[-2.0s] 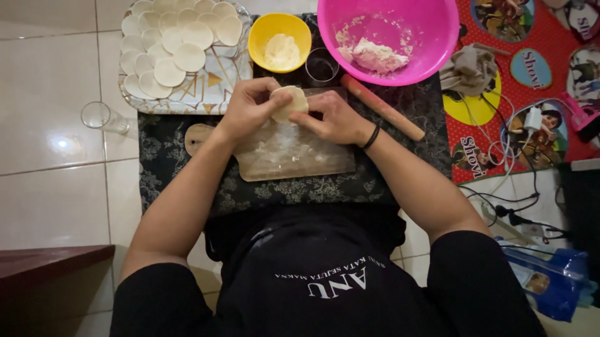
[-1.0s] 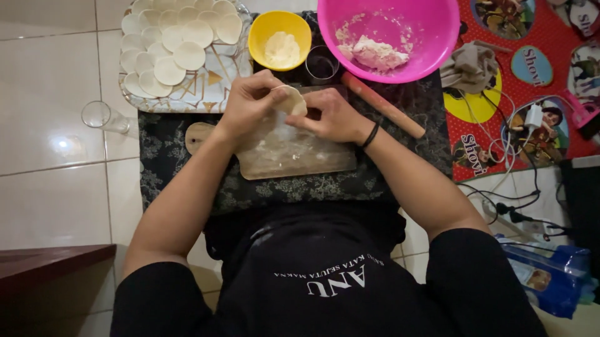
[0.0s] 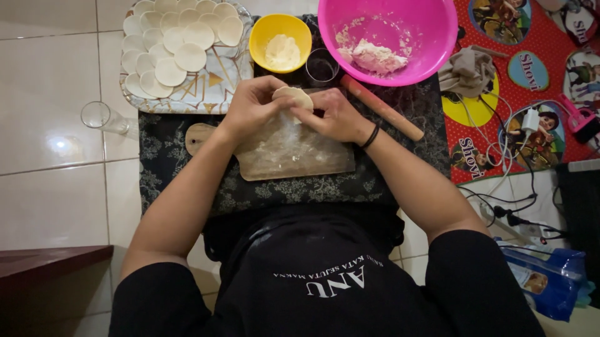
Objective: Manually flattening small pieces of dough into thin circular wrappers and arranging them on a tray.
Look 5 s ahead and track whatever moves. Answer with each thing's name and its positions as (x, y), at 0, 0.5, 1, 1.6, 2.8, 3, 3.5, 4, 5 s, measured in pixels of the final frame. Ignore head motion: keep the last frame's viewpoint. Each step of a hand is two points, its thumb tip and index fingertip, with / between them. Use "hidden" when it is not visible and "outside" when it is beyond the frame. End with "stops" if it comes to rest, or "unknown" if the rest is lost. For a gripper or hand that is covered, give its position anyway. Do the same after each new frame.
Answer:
right hand: (291, 114)/(308, 122) (293, 113)/(309, 123) (293, 117)/(309, 127) (290, 118)/(307, 124) (298, 112)/(314, 128) (303, 107)/(318, 129) (302, 106)/(317, 127) (301, 107)/(318, 124) (298, 111)/(312, 122)

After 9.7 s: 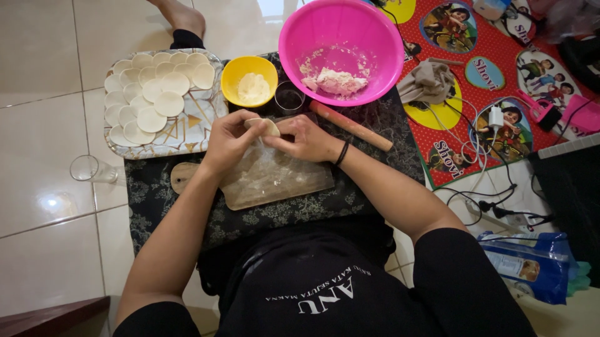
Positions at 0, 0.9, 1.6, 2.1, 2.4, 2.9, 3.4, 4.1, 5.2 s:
right hand: (265, 142)/(279, 147) (265, 141)/(280, 147) (266, 140)/(282, 141) (267, 139)/(279, 142) (268, 139)/(278, 143) (266, 139)/(273, 142) (266, 139)/(274, 139) (266, 136)/(271, 135) (269, 136)/(274, 134)

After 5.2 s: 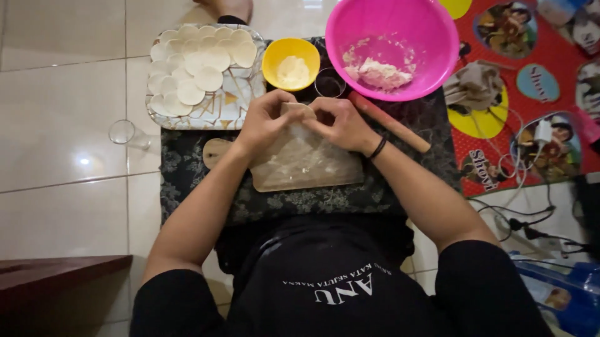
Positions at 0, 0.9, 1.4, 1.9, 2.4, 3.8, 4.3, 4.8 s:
round dough wrapper: (298, 111) (300, 112) (301, 114) (301, 115) (307, 117) (306, 120) stops
left hand: (306, 113)/(300, 107) (305, 111)/(303, 92) (301, 112)/(299, 89) (303, 109)/(301, 100) (307, 116)/(302, 94) (308, 120)/(306, 94) (305, 111)/(300, 112) (309, 115)/(304, 119)
right hand: (305, 123)/(310, 121) (305, 120)/(323, 129) (307, 112)/(319, 129) (308, 111)/(319, 129) (310, 109)/(312, 125) (311, 114)/(321, 130) (309, 118)/(323, 134) (308, 122)/(320, 135)

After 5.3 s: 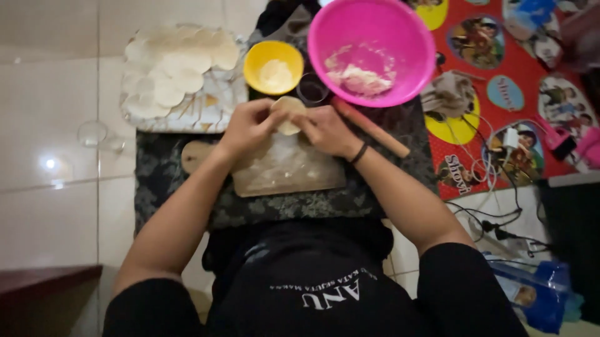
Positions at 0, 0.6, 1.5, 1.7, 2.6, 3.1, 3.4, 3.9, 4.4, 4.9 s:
round dough wrapper: (289, 114) (291, 113) (288, 119) (288, 119) (286, 126) (288, 121) stops
left hand: (288, 113)/(283, 120) (290, 115)/(286, 120) (285, 110)/(286, 110) (290, 112)/(291, 112) (289, 113)/(291, 114) (289, 119)/(286, 96) (290, 121)/(285, 95) (286, 121)/(287, 105) (291, 124)/(290, 111) (292, 117)/(291, 103)
right hand: (294, 121)/(300, 134) (292, 120)/(304, 137) (292, 120)/(308, 137) (294, 115)/(309, 136) (292, 119)/(307, 139) (295, 119)/(310, 141) (294, 118)/(310, 139) (296, 124)/(297, 132) (293, 115)/(306, 140) (294, 114)/(309, 138)

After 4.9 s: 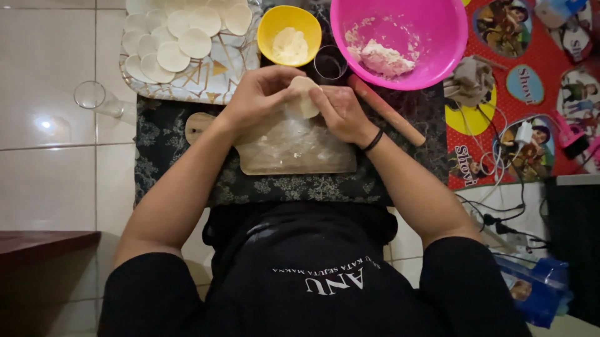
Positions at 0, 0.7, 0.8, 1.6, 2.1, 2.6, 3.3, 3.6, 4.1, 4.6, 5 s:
left hand: (307, 92)/(306, 76) (304, 98)/(302, 83) (304, 98)/(303, 79) (306, 105)/(305, 79) (301, 108)/(302, 72) (299, 104)/(302, 72) (302, 105)/(305, 67) (301, 115)/(308, 70) (302, 105)/(303, 67) (305, 117)/(311, 71) (301, 103)/(304, 77)
right hand: (310, 88)/(323, 117) (306, 95)/(321, 117) (309, 91)/(322, 117) (304, 96)/(319, 116) (304, 99)/(320, 118) (308, 97)/(322, 120) (305, 97)/(316, 119) (302, 103)/(315, 121) (303, 104)/(317, 122) (304, 100)/(312, 118) (306, 99)/(318, 120)

